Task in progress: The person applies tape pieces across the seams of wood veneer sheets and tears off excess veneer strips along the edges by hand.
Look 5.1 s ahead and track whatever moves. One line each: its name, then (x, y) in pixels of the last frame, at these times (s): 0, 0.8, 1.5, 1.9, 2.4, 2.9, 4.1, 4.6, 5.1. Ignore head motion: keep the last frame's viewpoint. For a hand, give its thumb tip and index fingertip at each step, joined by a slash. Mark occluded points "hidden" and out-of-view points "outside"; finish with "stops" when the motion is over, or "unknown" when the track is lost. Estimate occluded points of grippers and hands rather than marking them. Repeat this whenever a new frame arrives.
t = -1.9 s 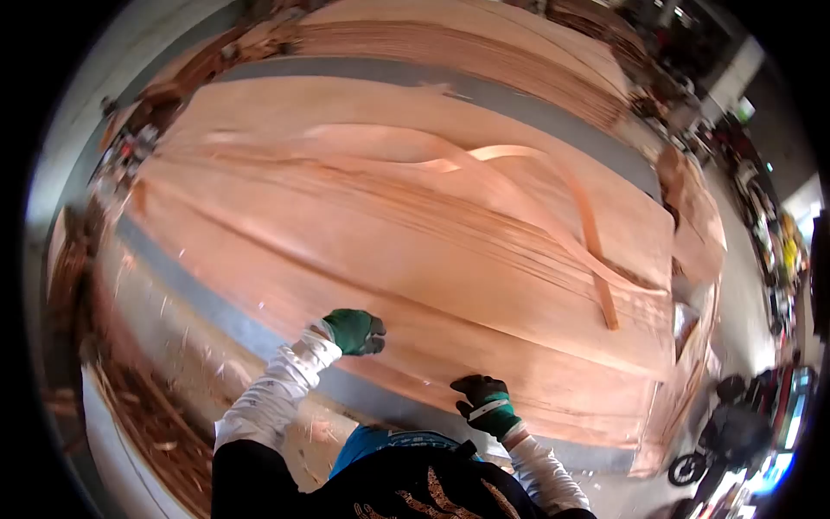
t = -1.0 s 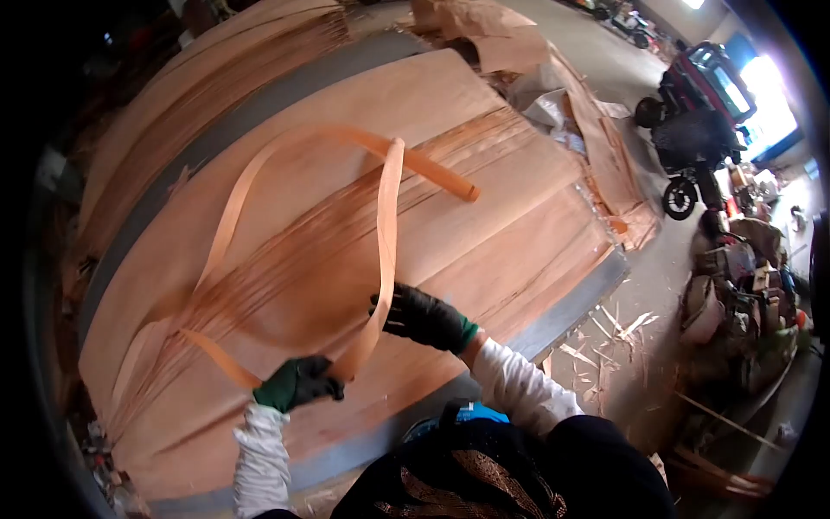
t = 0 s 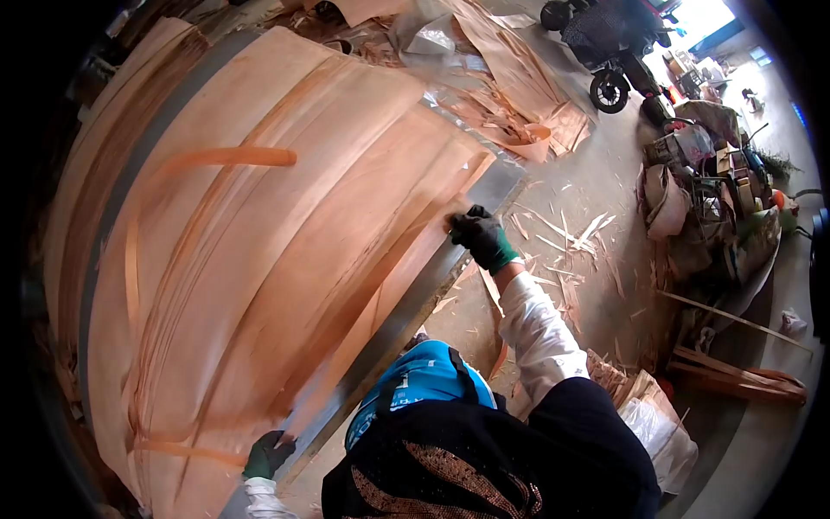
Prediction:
long narrow veneer strip: (318, 387) (310, 365) (286, 399) (293, 383) (301, 378) (290, 394) (283, 403) (273, 419) (268, 418)
short white tape strip: hidden (505, 179) (505, 179) (505, 179) (504, 178) hidden hidden (331, 384) (322, 397)
left hand: (293, 445)/(288, 438) (288, 400)/(285, 408) (288, 392)/(275, 402) (287, 402)/(280, 393) (282, 408)/(279, 396) (285, 394)/(276, 395) (291, 389)/(286, 395) (285, 393)/(273, 391) (316, 414)/(312, 410)
right hand: (454, 216)/(455, 216) (476, 169)/(492, 157) (478, 165)/(481, 166) (479, 166)/(493, 153) (482, 166)/(496, 153) (479, 165)/(485, 165) (492, 174)/(489, 162) (312, 381)/(297, 377) (318, 390)/(297, 380)

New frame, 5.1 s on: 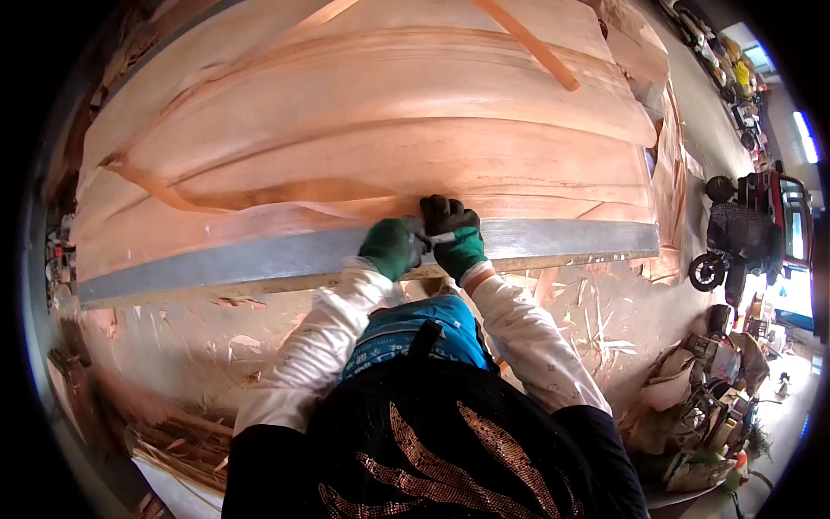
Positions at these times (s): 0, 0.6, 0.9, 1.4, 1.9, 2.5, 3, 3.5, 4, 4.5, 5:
long narrow veneer strip: (357, 208) (349, 209) (355, 208) (386, 206) stops
short white tape strip: (438, 239) (399, 215) (439, 219) (503, 229) (638, 206) hidden hidden (582, 193) (565, 198) hidden hidden
left hand: (424, 245)/(419, 239) (407, 206)/(411, 209) (384, 208)/(377, 205) (497, 236)/(496, 232) (636, 212)/(634, 208) (640, 210)/(638, 208) (633, 209)/(630, 209) (587, 187)/(578, 189) (572, 185)/(559, 193) (411, 290)/(405, 287) (251, 425)/(241, 421)
right hand: (431, 231)/(428, 205) (431, 233)/(416, 197) (409, 216)/(414, 208) (632, 209)/(631, 190) (648, 214)/(648, 204) (646, 212)/(646, 204) (646, 223)/(648, 209) (642, 223)/(644, 208) (604, 217)/(601, 195) (579, 224)/(565, 205) (474, 163)/(476, 161)

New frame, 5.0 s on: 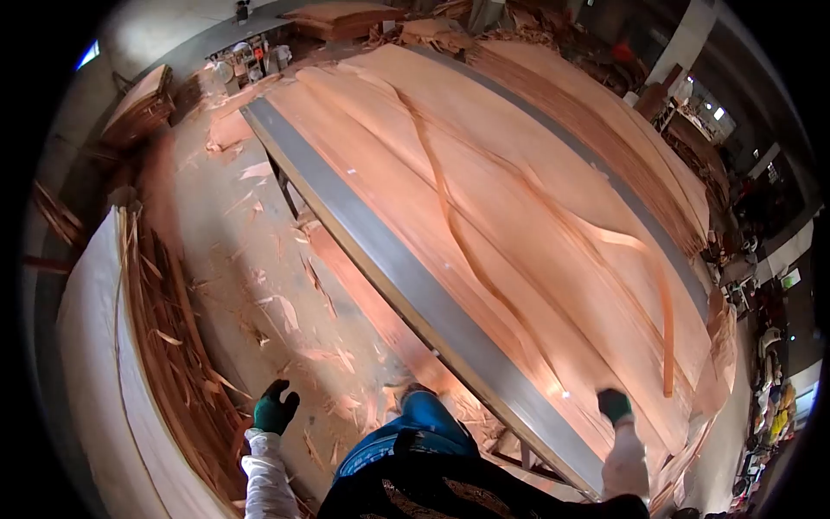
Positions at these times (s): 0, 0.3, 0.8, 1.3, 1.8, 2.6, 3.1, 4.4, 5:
long narrow veneer strip: (512, 331) (512, 331) (437, 144) (380, 235) (344, 204) (348, 190) (309, 139) (314, 123) (314, 123)
long white tape strip: hidden hidden hidden hidden hidden hidden hidden (330, 56) (238, 113)
left hand: (297, 394)/(288, 379) (281, 280)/(289, 266) (213, 204)/(220, 208) (307, 107)/(323, 120) (263, 83)/(275, 82) (257, 83)/(264, 85) (271, 88)/(275, 81) (320, 62)/(321, 62) (210, 129)/(212, 128)
right hand: (598, 401)/(598, 400) (441, 184)/(450, 167) (404, 117)/(410, 114) (312, 127)/(315, 124) (308, 130)/(309, 129) (329, 147)/(337, 141) (272, 86)/(275, 83) (312, 54)/(313, 50) (265, 93)/(267, 94)

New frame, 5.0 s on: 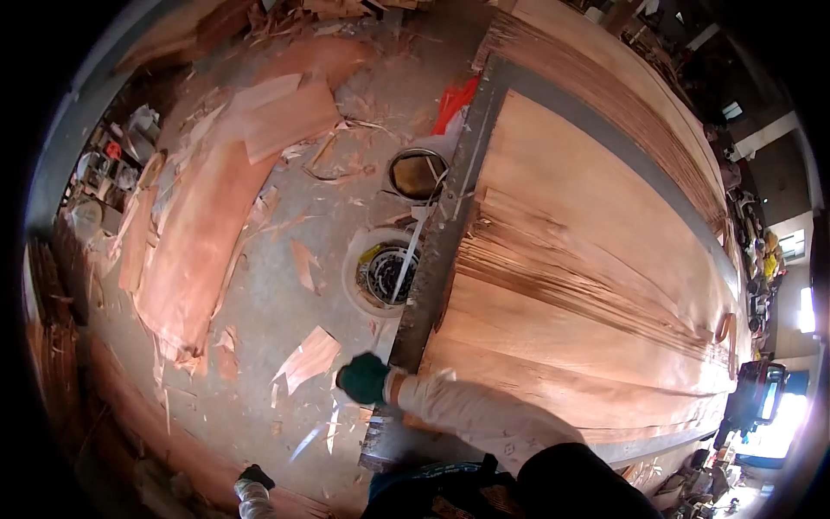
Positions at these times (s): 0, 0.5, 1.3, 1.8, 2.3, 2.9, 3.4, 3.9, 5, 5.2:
long white tape strip: (311, 437) (328, 415) (366, 254) (366, 187) (630, 171) (471, 484) (468, 478) (465, 473) (429, 476) (424, 476)
left hand: (272, 471)/(259, 457) (322, 405)/(318, 407) (392, 224)/(399, 214) (417, 194)/(419, 175) (426, 173)/(427, 156) (399, 508)/(406, 501) outside/(505, 505) (449, 499)/(452, 492) (374, 439)/(371, 440) (424, 489)/(416, 480)
right hand: (351, 387)/(354, 383) (344, 423)/(334, 395) (417, 202)/(417, 197) (420, 164)/(424, 165) (692, 176)/(687, 171) (534, 460)/(537, 459) (499, 513)/(500, 508) (483, 454)/(488, 438) (446, 424)/(441, 408) (526, 452)/(526, 442)

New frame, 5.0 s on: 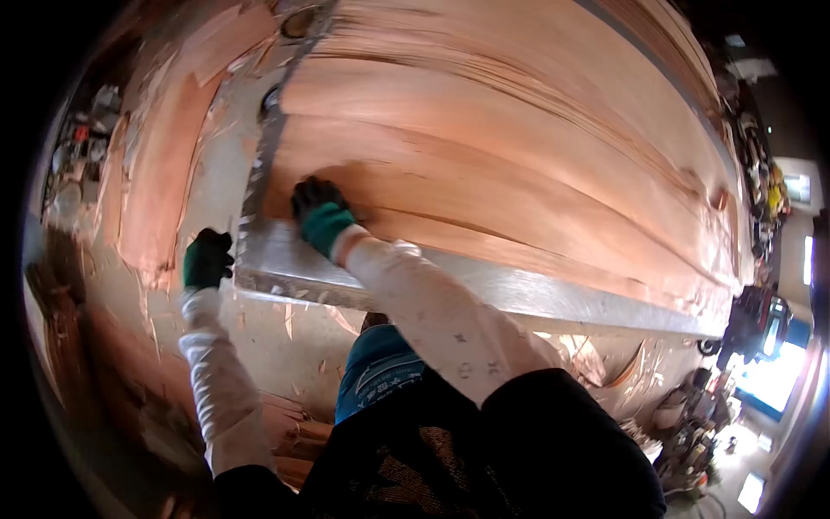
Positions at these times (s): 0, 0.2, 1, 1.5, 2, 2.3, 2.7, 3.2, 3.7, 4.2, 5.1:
long white tape strip: (283, 281) (281, 284) (461, 302) (467, 323) (616, 294) (598, 282) (585, 287) (649, 311) (666, 301) (665, 298) (683, 325)
left hand: (231, 237)/(232, 242) (277, 298)/(276, 293) (470, 255)/(461, 232) (472, 302)/(461, 301) (611, 310)/(604, 299) (594, 293)/(589, 278) (587, 292)/(582, 295) (646, 325)/(641, 317) (666, 308)/(661, 296) (664, 308)/(658, 308) (690, 315)/(689, 305)
right hand: (303, 215)/(296, 195) (385, 235)/(375, 212) (479, 256)/(476, 238) (591, 277)/(592, 260) (619, 283)/(619, 273) (625, 284)/(624, 273) (591, 281)/(596, 263) (678, 307)/(681, 297) (669, 305)/(672, 294) (673, 307)/(673, 297) (687, 314)/(691, 306)

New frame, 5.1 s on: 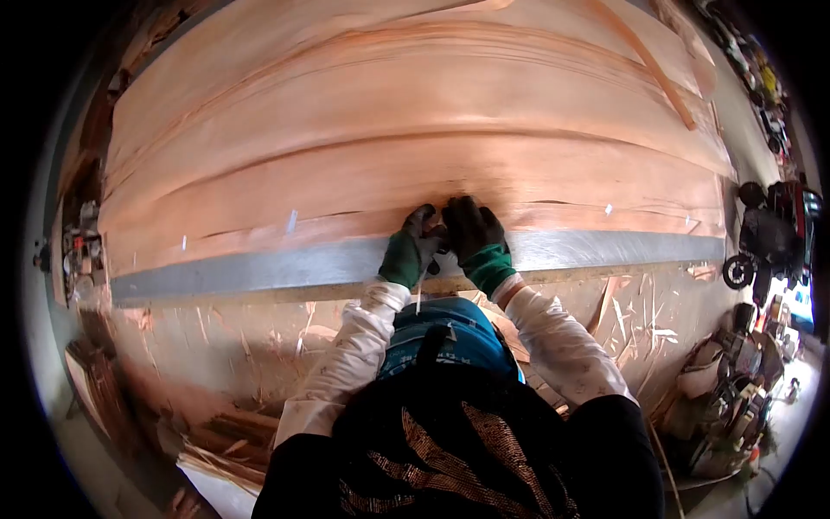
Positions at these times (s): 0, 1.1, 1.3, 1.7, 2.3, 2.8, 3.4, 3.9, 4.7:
long white tape strip: (425, 259) (223, 305) (220, 312) hidden hidden hidden hidden hidden hidden
wide veneer sheet: (415, 97) (415, 97) (415, 97) (415, 97) (415, 97) (267, 116) (251, 125) (249, 137) (267, 189)
left hand: (436, 231)/(434, 210) (218, 313)/(226, 314) (215, 319)/(224, 320) (152, 225)/(146, 217) (256, 57)/(254, 38) (241, 137)/(240, 127) (211, 129)/(216, 115) (210, 158)/(204, 127) (223, 233)/(225, 215)
right hand: (451, 230)/(451, 210) (238, 309)/(218, 299) (229, 305)/(221, 298) (214, 303)/(218, 299) (309, 232)/(304, 207) (292, 104)/(294, 66) (294, 88)/(293, 80) (307, 123)/(292, 93) (328, 221)/(318, 205)

